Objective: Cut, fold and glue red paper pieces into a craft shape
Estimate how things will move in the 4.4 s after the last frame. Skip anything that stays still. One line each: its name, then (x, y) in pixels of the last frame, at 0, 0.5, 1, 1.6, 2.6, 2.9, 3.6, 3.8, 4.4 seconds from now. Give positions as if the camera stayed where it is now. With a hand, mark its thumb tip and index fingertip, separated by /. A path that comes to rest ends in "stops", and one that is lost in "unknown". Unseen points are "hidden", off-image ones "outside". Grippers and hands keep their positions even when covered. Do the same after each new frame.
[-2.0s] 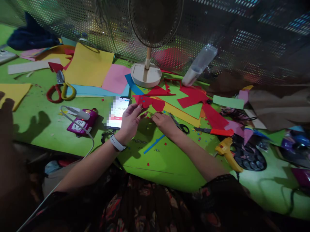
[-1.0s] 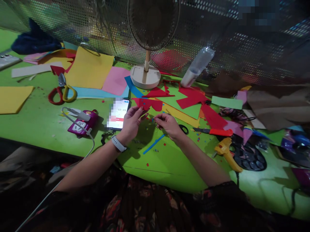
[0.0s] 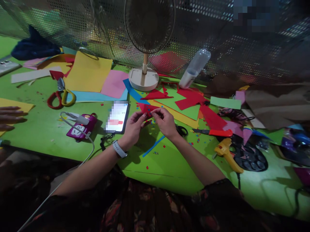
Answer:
right hand: (152, 113)/(152, 113) (153, 113)/(152, 114) (152, 114)/(151, 115) (152, 115)/(151, 116) (155, 112)/(155, 113) (158, 110)/(157, 107) (155, 113)/(153, 113) stops

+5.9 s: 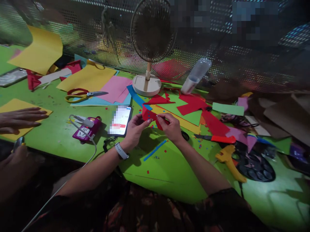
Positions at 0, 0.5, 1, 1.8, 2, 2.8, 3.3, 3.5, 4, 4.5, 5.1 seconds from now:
red paper cutout with blue dots: (152, 117) (151, 118) (147, 117) (143, 112) (143, 112) (143, 113) (146, 114) stops
black-handled scissors: (184, 135) (184, 135) (184, 135) (184, 135) (184, 135) (184, 135) (184, 135) (178, 133) (184, 124) (166, 127) (165, 128)
right hand: (158, 118)/(156, 117) (156, 119)/(155, 118) (158, 119)/(159, 120) (164, 137)/(163, 138) (165, 135)/(164, 136) (128, 157)/(121, 144) (179, 140)/(181, 135) (182, 139)/(183, 136) (186, 132)/(187, 128) (170, 134)/(170, 129) (169, 136)/(170, 131)

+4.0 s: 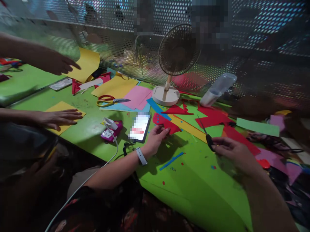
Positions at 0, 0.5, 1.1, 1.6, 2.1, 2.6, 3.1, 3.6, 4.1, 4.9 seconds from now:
black-handled scissors: (208, 137) (188, 138) (186, 139) (190, 137) (196, 140) stops
right hand: (208, 146)/(208, 142) (191, 145)/(190, 140) (189, 147)/(189, 142) (192, 145)/(193, 141) (201, 143)/(203, 142) (150, 148)/(144, 145) (141, 163)/(136, 158) stops

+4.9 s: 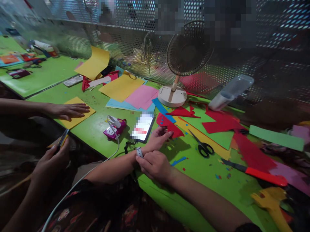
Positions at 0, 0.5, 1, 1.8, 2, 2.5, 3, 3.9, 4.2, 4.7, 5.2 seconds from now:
red paper cutout with blue dots: (169, 126) (169, 126) (169, 126) (169, 125) (169, 126) (163, 121) (163, 124) (166, 126) stops
left hand: (173, 132)/(169, 129) (173, 132)/(169, 129) (173, 132)/(169, 129) (173, 132)/(169, 129) (173, 132)/(169, 129) (168, 125)/(162, 123) (168, 127)/(164, 126) (171, 130)/(167, 129) stops
right hand: (140, 164)/(136, 157) (140, 164)/(136, 157) (140, 165)/(136, 157) (140, 164)/(136, 158) (140, 164)/(136, 158) (157, 160)/(154, 152) unknown

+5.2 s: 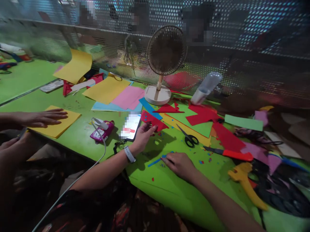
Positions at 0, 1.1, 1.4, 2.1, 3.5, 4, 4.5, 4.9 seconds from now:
red paper cutout with blue dots: (153, 121) (154, 123) (151, 119) (151, 122) (152, 121) (151, 123) (151, 123) (163, 131)
black-handled scissors: (187, 137) (187, 137) (188, 137) (188, 141) (186, 142) (184, 145) (185, 143) (187, 142)
left hand: (157, 127)/(154, 124) (158, 128)/(156, 123) (155, 125)/(152, 122) (157, 128)/(155, 124) (157, 128)/(155, 125) (157, 127)/(155, 124) (157, 127)/(155, 124) (168, 143)/(169, 137)
right hand: (163, 159)/(168, 164) (166, 158)/(171, 164) (189, 141)/(192, 141) (192, 148)/(194, 145) (193, 147)/(194, 144) (126, 179)/(112, 167) (187, 145)/(187, 142) (187, 145)/(188, 141)

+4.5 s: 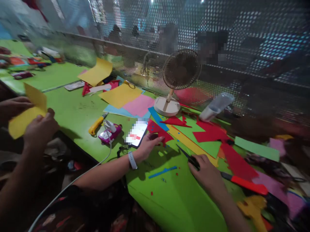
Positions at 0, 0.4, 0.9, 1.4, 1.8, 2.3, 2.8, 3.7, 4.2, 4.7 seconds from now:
red paper cutout with blue dots: (159, 131) (170, 142) (166, 135) (156, 126) (160, 129) (160, 129) (156, 128) stops
black-handled scissors: (190, 159) (193, 158) (191, 157) (193, 158) (194, 157) (194, 159) (193, 158) (193, 158) (193, 158) (184, 153)
left hand: (164, 137)/(162, 134) (173, 155)/(175, 149) (169, 145)/(168, 140) (159, 130)/(155, 126) (163, 135)/(159, 130) (162, 134)/(159, 130) stops
right hand: (192, 161)/(192, 158) (193, 161)/(194, 157) (190, 161)/(191, 155) (189, 159)/(190, 155) (192, 160)/(194, 155) (197, 160)/(196, 155) (153, 179)/(143, 167) (166, 154)/(169, 143) (165, 153)/(167, 143) (184, 151)/(179, 149)

